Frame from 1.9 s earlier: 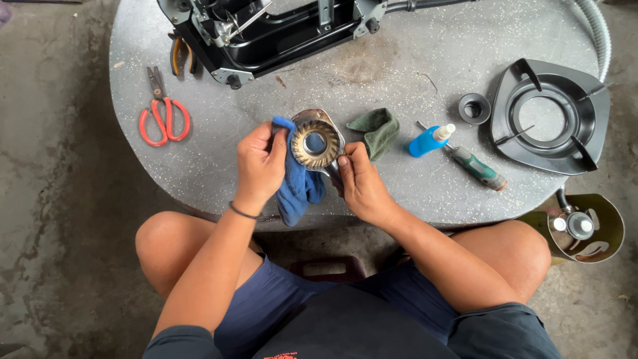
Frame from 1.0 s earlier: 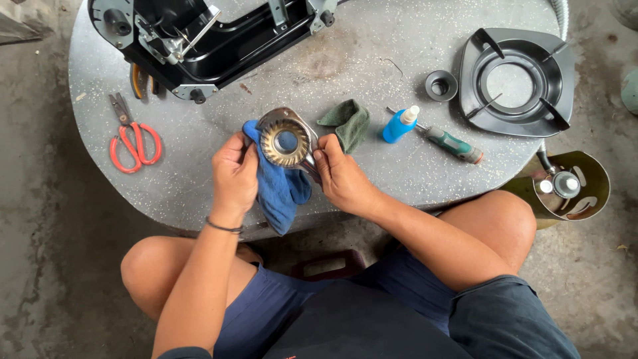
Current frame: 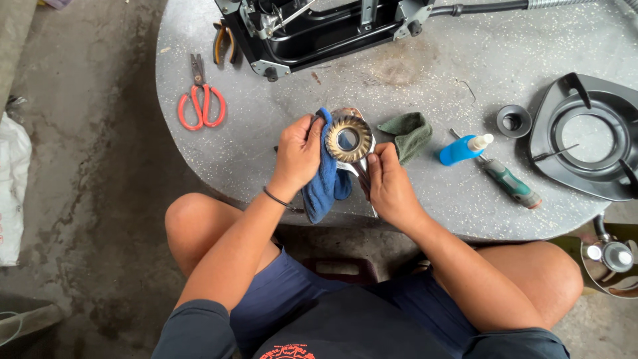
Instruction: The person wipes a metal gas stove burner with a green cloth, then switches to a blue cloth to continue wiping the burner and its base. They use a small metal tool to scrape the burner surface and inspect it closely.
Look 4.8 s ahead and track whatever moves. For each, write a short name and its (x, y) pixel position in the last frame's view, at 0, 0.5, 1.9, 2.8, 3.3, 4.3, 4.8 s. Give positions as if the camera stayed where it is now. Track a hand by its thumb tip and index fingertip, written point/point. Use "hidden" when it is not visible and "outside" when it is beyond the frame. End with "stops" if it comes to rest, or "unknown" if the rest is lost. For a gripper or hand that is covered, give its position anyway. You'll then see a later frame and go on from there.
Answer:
metal gas burner with brass head: (351, 147) (349, 143) (328, 111) (338, 124) (367, 153) (373, 191) (375, 200)
blue cloth with grey backing: (324, 179) (323, 176) (329, 188) (373, 160) (364, 193) (391, 172) (392, 163)
left hand: (320, 119)/(320, 131) (312, 119)/(322, 131) (337, 142)/(325, 127) (325, 152)/(322, 139) (352, 171)/(342, 146) (353, 209)/(356, 163) (353, 215)/(361, 172)
right hand: (369, 156)/(371, 159) (370, 151)/(369, 157) (364, 160)/(364, 142) (433, 137)/(416, 119) (399, 149)/(397, 132) (396, 176)/(394, 177) (396, 185)/(396, 185)

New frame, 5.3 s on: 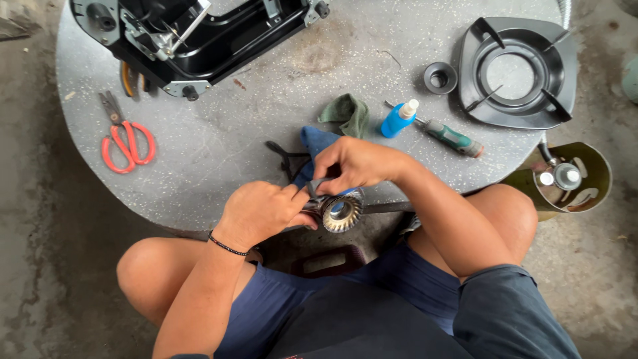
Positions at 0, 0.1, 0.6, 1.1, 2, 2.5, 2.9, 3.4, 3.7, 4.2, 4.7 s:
metal gas burner with brass head: (334, 210) (333, 210) (329, 212) (330, 210) (292, 158) (305, 162) (311, 147) (298, 133) (304, 140) (298, 143) (291, 142)
blue cloth with grey backing: (318, 150) (319, 149) (319, 151) (316, 151) (319, 194) (322, 197) (320, 197) (314, 201) (325, 189) (336, 163) (323, 188)
left hand: (314, 227)/(297, 197) (309, 227)/(303, 189) (307, 230)/(302, 189) (305, 227)/(299, 189) (289, 180)/(264, 141) (308, 190)/(287, 155) (320, 172)/(304, 153) (302, 161)/(290, 154) (308, 169)/(291, 162) (302, 170)/(307, 168) (300, 172)/(296, 169)
right hand: (323, 195)/(321, 187) (329, 190)/(327, 186) (331, 191)/(331, 186) (326, 190)/(325, 189) (323, 153)/(324, 154) (326, 129)/(326, 144) (340, 134)/(333, 140) (314, 152)/(318, 159) (335, 126)/(335, 132) (358, 121)/(358, 123) (326, 164)/(330, 117)

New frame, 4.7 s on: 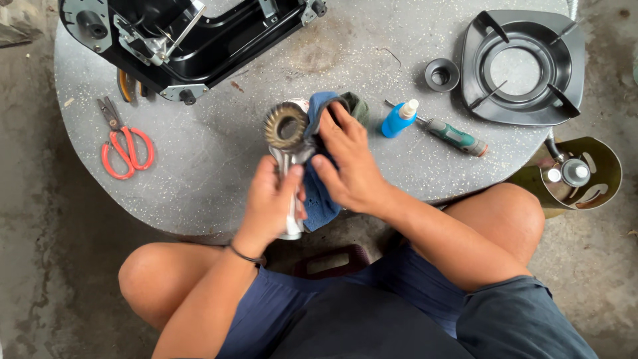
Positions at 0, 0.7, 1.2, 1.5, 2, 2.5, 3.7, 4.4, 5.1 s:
metal gas burner with brass head: (287, 140) (270, 129) (269, 129) (286, 139) (311, 153) (285, 186) (295, 180) (322, 138) (292, 184)
blue cloth with grey backing: (319, 184) (316, 140) (305, 144) (316, 180) (322, 186) (320, 200) (319, 208) (328, 175) (328, 196)
left hand: (297, 169)/(293, 166) (285, 167)/(265, 157) (279, 171)/(261, 155) (304, 190)/(293, 158) (307, 182)/(303, 151) (296, 187)/(293, 176) (295, 201)/(304, 168) (290, 172)/(307, 143) (299, 188)/(296, 153)
right hand: (322, 160)/(324, 112) (305, 190)/(290, 149) (305, 174)/(283, 154) (307, 173)/(309, 153) (329, 131)/(330, 121) (308, 169)/(308, 158) (316, 195)/(310, 187) (354, 113)/(333, 114) (313, 182)/(314, 157)

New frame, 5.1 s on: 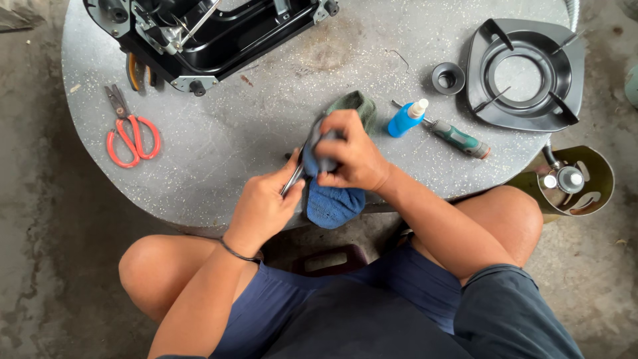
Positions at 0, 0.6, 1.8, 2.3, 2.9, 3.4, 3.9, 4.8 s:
metal gas burner with brass head: (295, 177) (318, 132) (301, 142) (303, 145) (302, 143) (281, 142) (276, 138) (274, 129)
blue cloth with grey backing: (331, 191) (349, 160) (334, 184) (341, 189) (350, 156) (337, 163) (339, 162) (295, 149)
left hand: (302, 182)/(301, 147) (295, 165)/(298, 134) (289, 171)/(303, 168) (294, 176)/(307, 171) (295, 180)/(304, 161) (276, 169)/(276, 139) (275, 163)/(275, 158) (272, 159)/(253, 135)
right hand: (316, 176)/(319, 151) (367, 108)/(343, 109) (327, 155)/(327, 142) (335, 156)/(337, 139) (365, 102)/(351, 94) (343, 123)/(334, 124) (350, 118)/(341, 116) (301, 178)/(290, 155)

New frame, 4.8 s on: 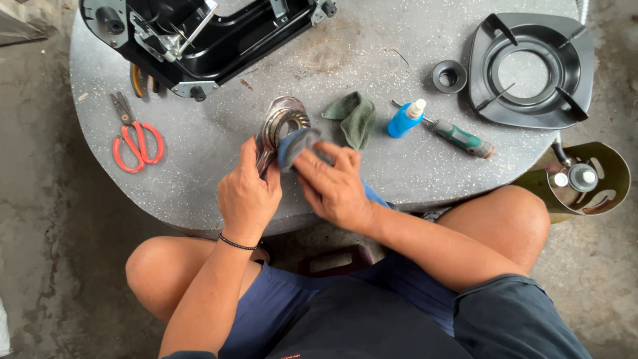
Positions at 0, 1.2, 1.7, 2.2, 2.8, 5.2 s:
metal gas burner with brass head: (278, 130) (282, 124) (291, 113) (291, 137) (424, 243) (272, 145)
blue cloth with grey backing: (299, 150) (317, 197) (316, 192) (362, 219) (448, 323) (326, 212)
left hand: (277, 160)/(257, 136) (273, 151)/(261, 130) (290, 140)/(274, 129) (308, 170)/(267, 103) (417, 273)/(457, 201) (284, 153)/(265, 123)
right hand: (306, 178)/(294, 155) (317, 154)/(301, 131) (302, 147)/(308, 121) (346, 198)/(349, 165) (429, 276)/(440, 244) (305, 186)/(291, 165)

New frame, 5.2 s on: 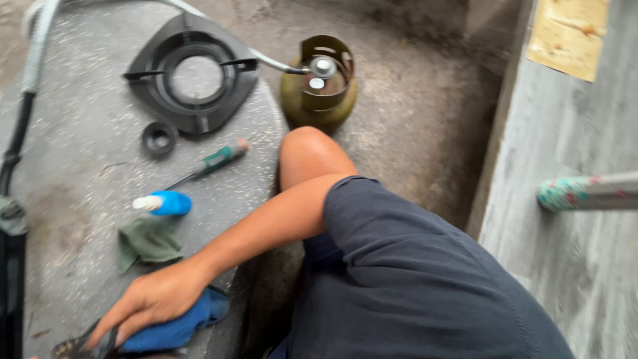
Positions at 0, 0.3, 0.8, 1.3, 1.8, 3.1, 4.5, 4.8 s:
metal gas burner with brass head: (76, 347) (83, 356) outside outside outside (94, 348) outside (78, 356)
blue cloth with grey backing: (177, 324) (187, 323) (169, 333) (180, 329) (164, 348) (153, 300) (176, 340) outside
left hand: (115, 324)/(72, 329) (112, 353)/(84, 355) (108, 340)/outside outside/(41, 352) (118, 358)/outside outside/(83, 321) outside/(58, 331) outside/(70, 331)
right hand: (123, 342)/(94, 346) (128, 341)/(99, 336) (139, 351)/(93, 342) (145, 335)/(89, 337) (147, 344)/(95, 344) (167, 330)/(132, 328) (120, 314)/(117, 320) (121, 349)/(103, 357)

